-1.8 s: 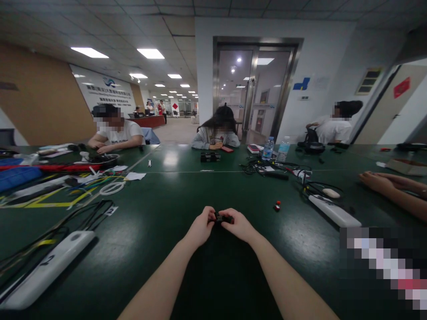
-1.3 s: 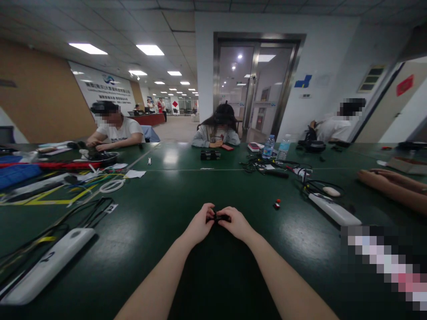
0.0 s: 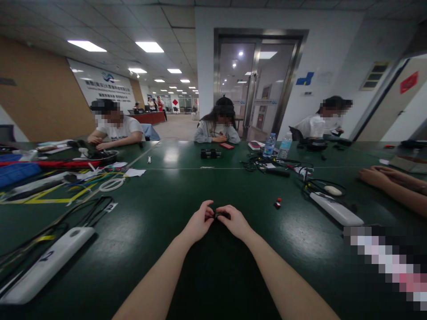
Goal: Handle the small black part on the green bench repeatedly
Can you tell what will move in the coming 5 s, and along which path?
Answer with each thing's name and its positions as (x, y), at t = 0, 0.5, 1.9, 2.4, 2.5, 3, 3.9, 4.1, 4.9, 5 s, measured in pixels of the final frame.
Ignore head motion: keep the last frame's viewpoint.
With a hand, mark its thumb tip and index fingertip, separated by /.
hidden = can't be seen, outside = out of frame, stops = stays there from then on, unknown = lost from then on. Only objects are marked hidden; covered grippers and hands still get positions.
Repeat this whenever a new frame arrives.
small black part: (217, 215) (218, 215) (219, 215) (219, 215) (219, 215) (220, 214) (169, 212) (152, 215) (122, 220) (122, 220)
tiny silver metal insert: hidden (232, 201) (225, 203) (220, 208) (219, 209) (220, 211) (169, 210) (151, 213) hidden hidden
left hand: (212, 219)/(213, 202) (212, 221)/(214, 203) (213, 214)/(216, 206) (217, 210)/(219, 208) (217, 211)/(219, 208) (216, 211)/(219, 211) (166, 210)/(167, 212) (147, 213)/(149, 214) (114, 218)/(116, 218) (113, 218)/(115, 218)
right hand: (220, 217)/(216, 210) (233, 202)/(232, 197) (227, 205)/(225, 203) (221, 213)/(220, 208) (221, 213)/(219, 209) (227, 205)/(223, 204) (235, 203)/(231, 200) stops

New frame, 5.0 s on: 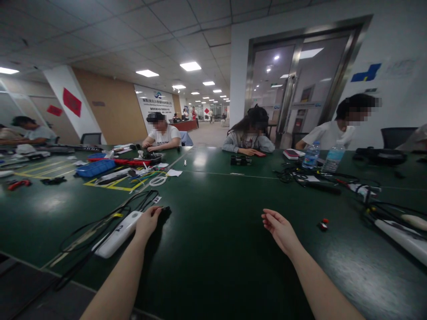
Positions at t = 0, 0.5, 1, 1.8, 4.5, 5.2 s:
smartphone with lit screen: hidden hidden hidden hidden (387, 285) (369, 273)
right hand: (267, 215)/(264, 211) (268, 215)/(264, 211) (268, 215)/(264, 211) (267, 214)/(264, 210) (392, 312)/outside (353, 291)/(382, 271)

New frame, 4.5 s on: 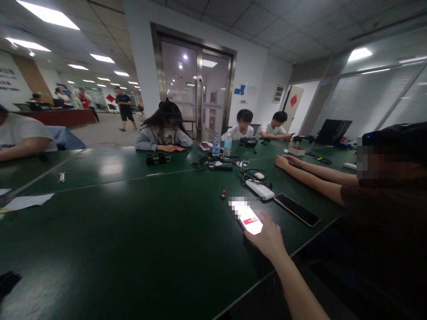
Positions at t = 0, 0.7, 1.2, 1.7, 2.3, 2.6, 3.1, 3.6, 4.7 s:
small black part: hidden hidden (149, 223) (171, 223) (167, 224) (164, 224) stops
right hand: (249, 231)/(262, 214) (233, 232)/(244, 210) (172, 220)/(173, 210) (183, 217)/(174, 212) (168, 228)/(164, 221) (167, 227)/(164, 223) (165, 223)/(165, 220) (194, 197)/(195, 196) (194, 197)/(194, 196)

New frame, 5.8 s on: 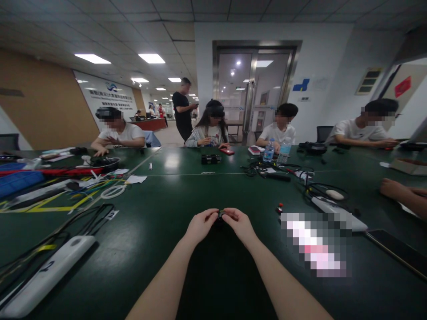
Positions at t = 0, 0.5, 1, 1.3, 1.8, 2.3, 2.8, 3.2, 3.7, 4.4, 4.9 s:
small black part: (220, 220) (220, 220) (220, 219) (200, 215) (137, 221) stops
tiny silver metal insert: (221, 212) (220, 213) (220, 217) (201, 212) (137, 218) (136, 217) hidden hidden hidden hidden hidden
left hand: (216, 214)/(218, 211) (218, 216)/(221, 216) (218, 218)/(219, 219) (197, 212)/(198, 214) (131, 220)/(132, 221) (131, 221)/(132, 221) (131, 220)/(131, 222) (131, 221)/(131, 222) (130, 221)/(130, 224) (130, 223)/(133, 221) (127, 225)/(131, 219)
right hand: (224, 217)/(224, 210) (223, 216)/(222, 211) (237, 207)/(233, 207) (240, 207)/(236, 206) stops

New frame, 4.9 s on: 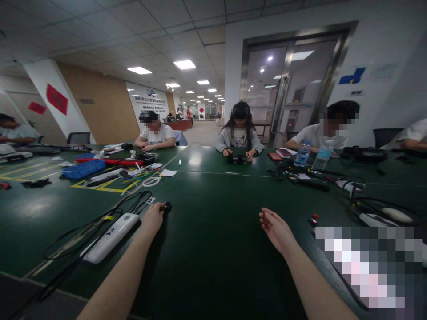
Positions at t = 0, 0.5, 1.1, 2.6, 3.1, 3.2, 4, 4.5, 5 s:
small black part: (167, 207) (215, 207) (239, 220) stops
tiny silver metal insert: hidden hidden hidden hidden (246, 209) (262, 206) (279, 206) (273, 205) (248, 209)
left hand: (161, 211)/(163, 207) (209, 212)/(213, 209) (233, 223)/(238, 217) (235, 220)/(239, 210) (236, 220)/(239, 210) (236, 220)/(239, 211) (233, 218)/(236, 209) (232, 217)/(237, 209) (236, 213)/(240, 208)
right hand: (264, 213)/(262, 209) (265, 213)/(263, 209) (265, 214)/(262, 210) (243, 222)/(240, 217) (250, 212)/(249, 209) (264, 206)/(263, 204) (282, 206)/(279, 206) (275, 206)/(274, 205) (251, 212)/(250, 209)

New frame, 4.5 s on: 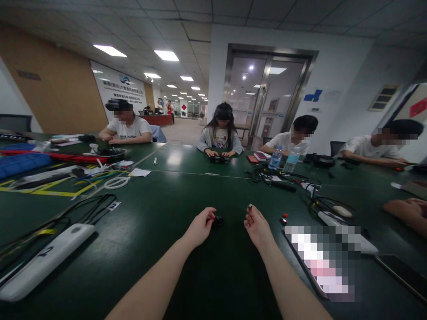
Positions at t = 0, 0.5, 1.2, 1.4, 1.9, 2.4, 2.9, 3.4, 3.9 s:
small black part: (218, 221) (219, 220) (219, 219) (215, 219) (152, 215) (145, 215) stops
tiny silver metal insert: (250, 206) (227, 212) (219, 215) (215, 216) (152, 212) hidden hidden hidden hidden
left hand: (211, 221)/(216, 212) (215, 216)/(219, 211) (217, 218)/(219, 218) (212, 218)/(214, 217) (149, 214)/(150, 213) (141, 215)/(142, 214) (140, 216)/(141, 216) stops
right hand: (252, 207)/(251, 207) (230, 214)/(229, 211) (230, 216)/(227, 210) (234, 215)/(230, 210) stops

